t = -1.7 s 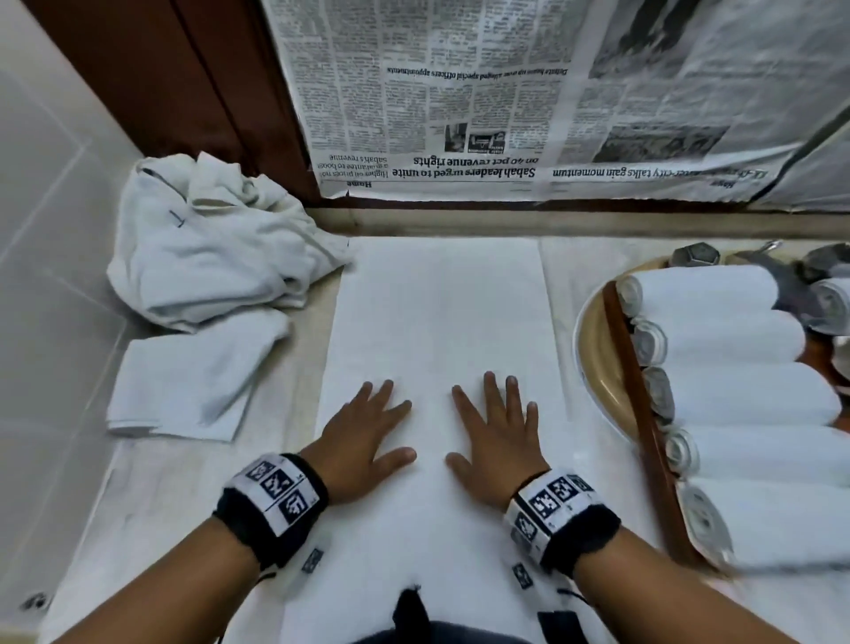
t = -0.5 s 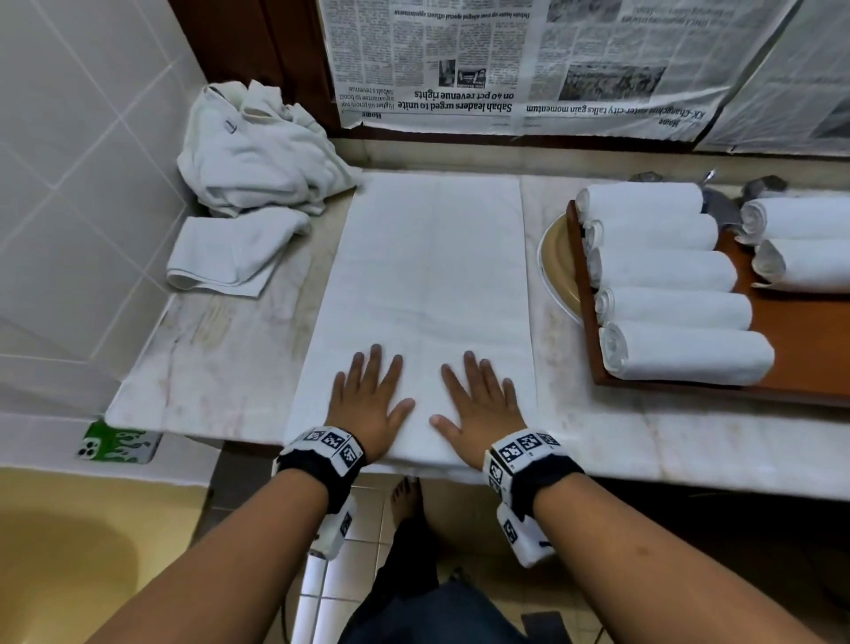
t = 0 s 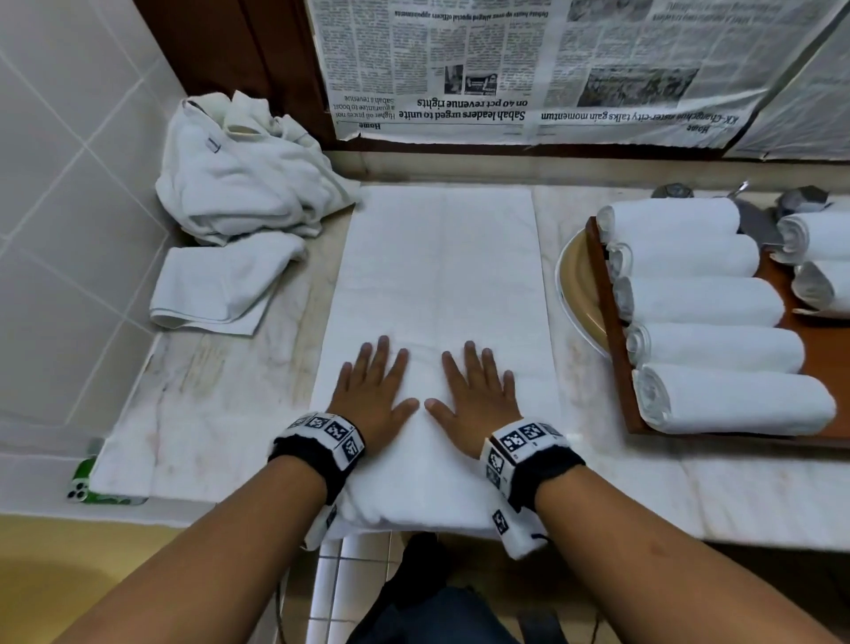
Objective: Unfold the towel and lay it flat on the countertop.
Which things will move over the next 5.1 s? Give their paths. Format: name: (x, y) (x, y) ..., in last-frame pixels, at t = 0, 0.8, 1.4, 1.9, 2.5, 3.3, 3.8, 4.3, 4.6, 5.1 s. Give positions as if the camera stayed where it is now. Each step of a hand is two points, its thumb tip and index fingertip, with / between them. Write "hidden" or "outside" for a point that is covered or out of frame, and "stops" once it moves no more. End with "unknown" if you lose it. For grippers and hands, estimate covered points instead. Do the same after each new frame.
white hand towel: (436, 339) (435, 342) (437, 322) (440, 309) (440, 302) (437, 325) (440, 345) (447, 349) (453, 361) (451, 367)
left hand: (413, 398)/(400, 348) (381, 326)/(365, 281) (389, 263)/(378, 229) (411, 233)/(397, 202) (432, 216)/(424, 191) (370, 271)/(355, 238) (357, 315)/(337, 281) (367, 393)/(338, 351) (400, 478)/(380, 415) (424, 489)/(402, 425)
right hand: (432, 401)/(451, 352) (486, 341)/(521, 302) (467, 290)/(499, 252) (465, 241)/(496, 210) (439, 220)/(460, 187) (473, 285)/(496, 248) (477, 337)/(508, 296) (507, 417)/(540, 365) (485, 484)/(498, 422) (493, 490)/(505, 427)

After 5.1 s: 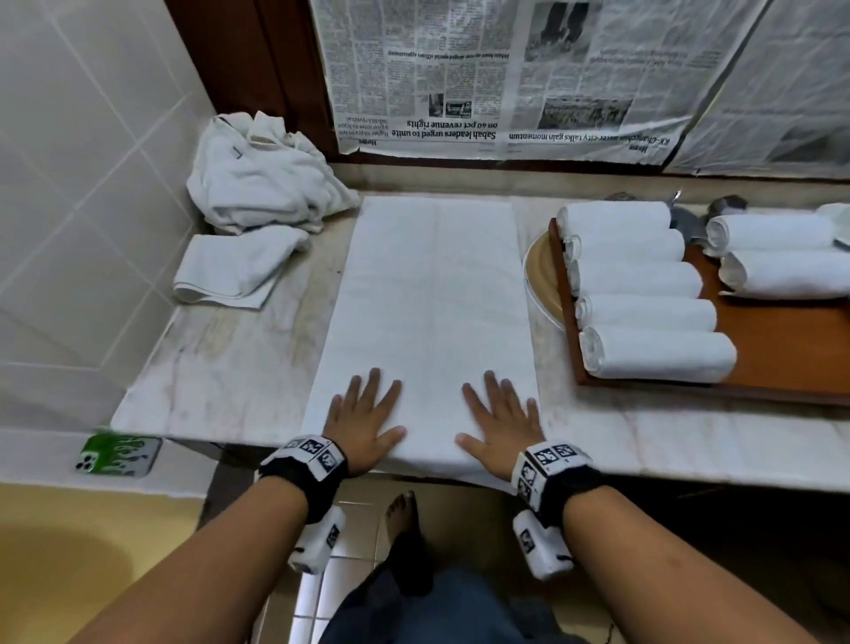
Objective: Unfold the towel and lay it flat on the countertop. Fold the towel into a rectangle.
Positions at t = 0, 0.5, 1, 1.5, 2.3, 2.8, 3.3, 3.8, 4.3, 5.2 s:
white hand towel: (428, 329) (427, 323) (422, 318) (426, 305) (426, 289) (424, 308) (427, 327) (428, 335) (410, 359) (382, 350)
left hand: (401, 426)/(386, 382) (410, 371)/(401, 333) (401, 303)/(392, 276) (402, 268)/(402, 253) (401, 239)/(388, 215) (376, 307)/(362, 282) (353, 404)/(328, 353) (341, 411)/(318, 362) (319, 432)/(333, 398) (349, 352)/(335, 347)
right hand: (462, 433)/(474, 384) (442, 385)/(460, 340) (428, 326)/(447, 290) (431, 287)/(451, 259) (441, 242)/(462, 214) (444, 322)/(461, 289) (471, 402)/(499, 357) (513, 442)/(591, 440) (503, 454)/(523, 441) (429, 264)/(426, 231)

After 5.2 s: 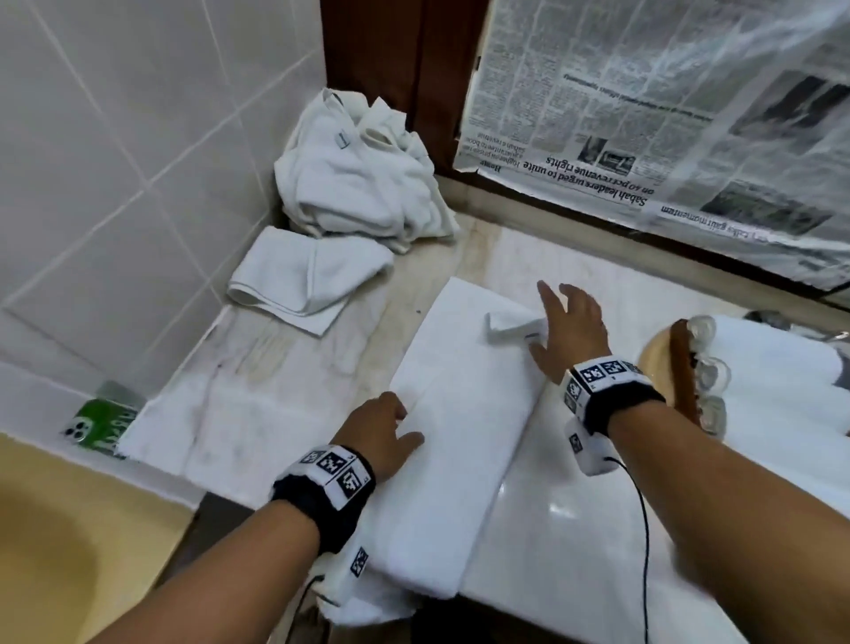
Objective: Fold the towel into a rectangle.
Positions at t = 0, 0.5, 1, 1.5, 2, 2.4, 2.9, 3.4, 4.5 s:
white hand towel: (454, 432) (444, 422) (426, 422) (432, 413) (457, 416) (493, 376) (488, 357) (489, 360) (540, 618)
left hand: (419, 429)/(401, 414) (394, 432)/(376, 441) (339, 473)/(332, 490) (398, 463)/(389, 413) (414, 470)/(419, 414) (447, 437)/(488, 405) (504, 321)/(522, 298) (398, 519)/(428, 423) (506, 580)/(471, 595)
right hand: (532, 339)/(538, 297) (464, 292)/(469, 283) (464, 284)/(472, 285) (459, 292)/(473, 277) (510, 309)/(516, 292) (547, 311)/(543, 292) (462, 495)/(466, 468) (420, 540)/(474, 453) outside

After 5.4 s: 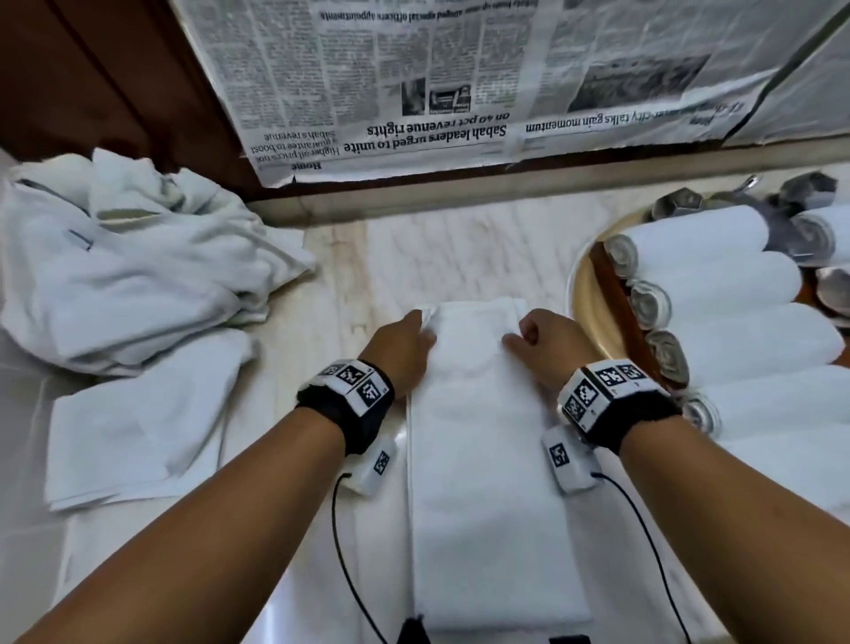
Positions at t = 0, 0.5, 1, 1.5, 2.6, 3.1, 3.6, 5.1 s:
white hand towel: (485, 458) (482, 453) (470, 459) (502, 498) (514, 574) (514, 576) (497, 555) (500, 554)
left hand: (431, 328)/(424, 313) (422, 324)/(402, 304) (424, 432)/(434, 388) (488, 601)/(467, 531) outside outside (464, 614)/(425, 611) (540, 636)/(496, 570)
right hand: (510, 333)/(528, 340) (531, 338)/(533, 304) (514, 440)/(498, 382) (579, 612)/(542, 534) (585, 641)/(588, 638) outside/(578, 628) outside/(553, 626) (563, 631)/(546, 551)

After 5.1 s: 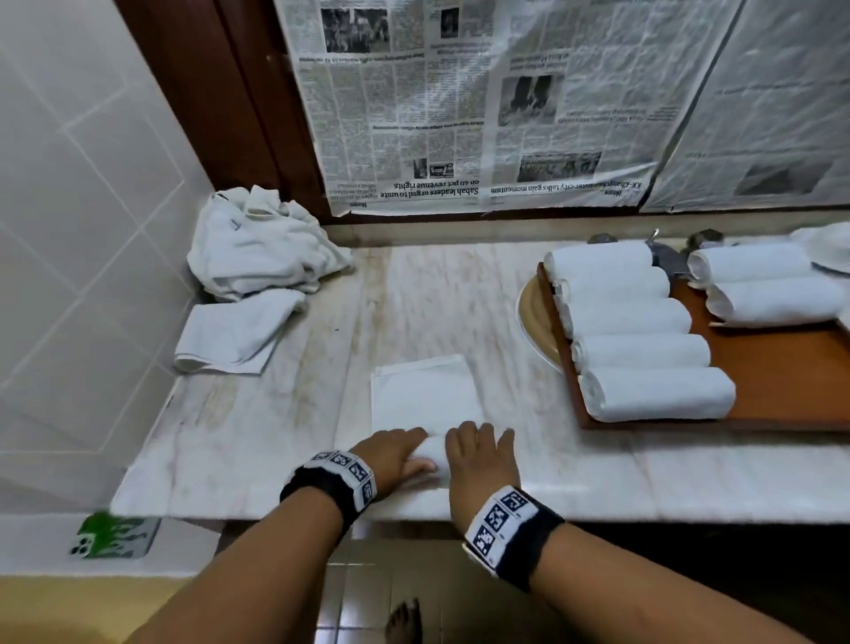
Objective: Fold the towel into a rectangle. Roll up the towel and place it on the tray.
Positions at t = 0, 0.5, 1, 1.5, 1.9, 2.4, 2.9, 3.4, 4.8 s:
white hand towel: (428, 422) (431, 395) (432, 377) (429, 354) (409, 319) (614, 211) (814, 336) (820, 346) (779, 329)
left hand: (441, 466)/(427, 446) (426, 443)/(417, 403) (418, 437)/(420, 388) (405, 350)/(377, 337) (429, 305)/(428, 333) (637, 167)/(635, 167) (819, 328)/(772, 333) (809, 346)/(769, 319) (750, 306)/(718, 300)
right hand: (465, 485)/(462, 431) (447, 421)/(454, 398) (446, 389)/(448, 376) (439, 396)/(449, 348) (411, 350)/(431, 335) (632, 264)/(644, 189) outside/(825, 303) outside/(832, 326) (795, 302)/(810, 271)

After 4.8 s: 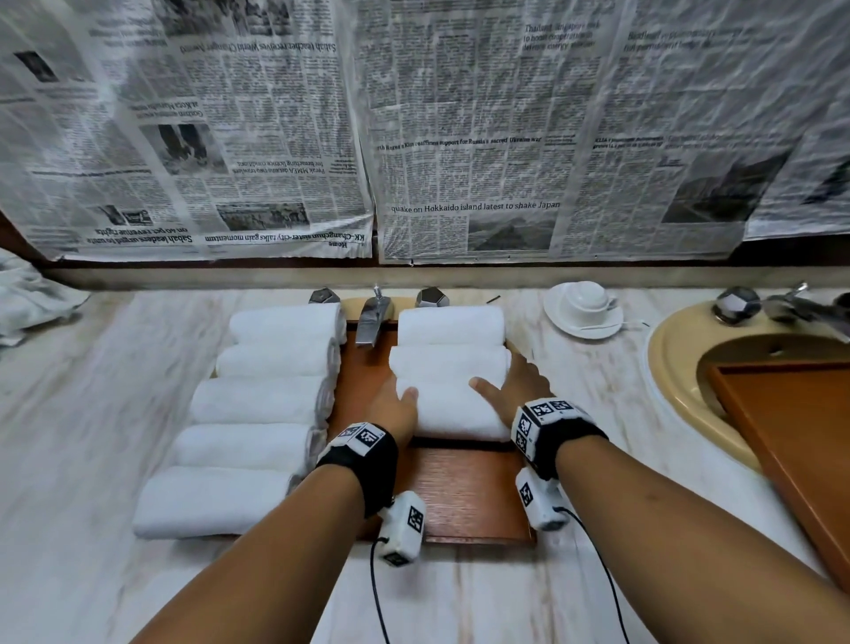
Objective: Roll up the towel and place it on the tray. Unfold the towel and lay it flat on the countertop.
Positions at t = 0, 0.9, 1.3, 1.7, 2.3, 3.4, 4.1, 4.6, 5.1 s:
white hand towel: (452, 410) (453, 412) (443, 429) (439, 420) (444, 408) hidden hidden hidden hidden
white hand towel: hidden hidden hidden hidden hidden outside (13, 460) (71, 266) (128, 400)
crumpled heap of white towels: (29, 295) (29, 295) (29, 295) (29, 295) (29, 295) (29, 295) (66, 358) outside (39, 345)
left hand: (410, 386)/(400, 373) (428, 390)/(390, 377) (416, 417)/(387, 364) (404, 423)/(402, 383) (399, 437)/(405, 386) outside outside outside outside
right hand: (469, 381)/(508, 341) (480, 392)/(520, 339) (425, 399)/(448, 375) (457, 447)/(453, 390) (478, 438)/(466, 377) outside/(9, 402) outside outside (18, 417)/(98, 360)

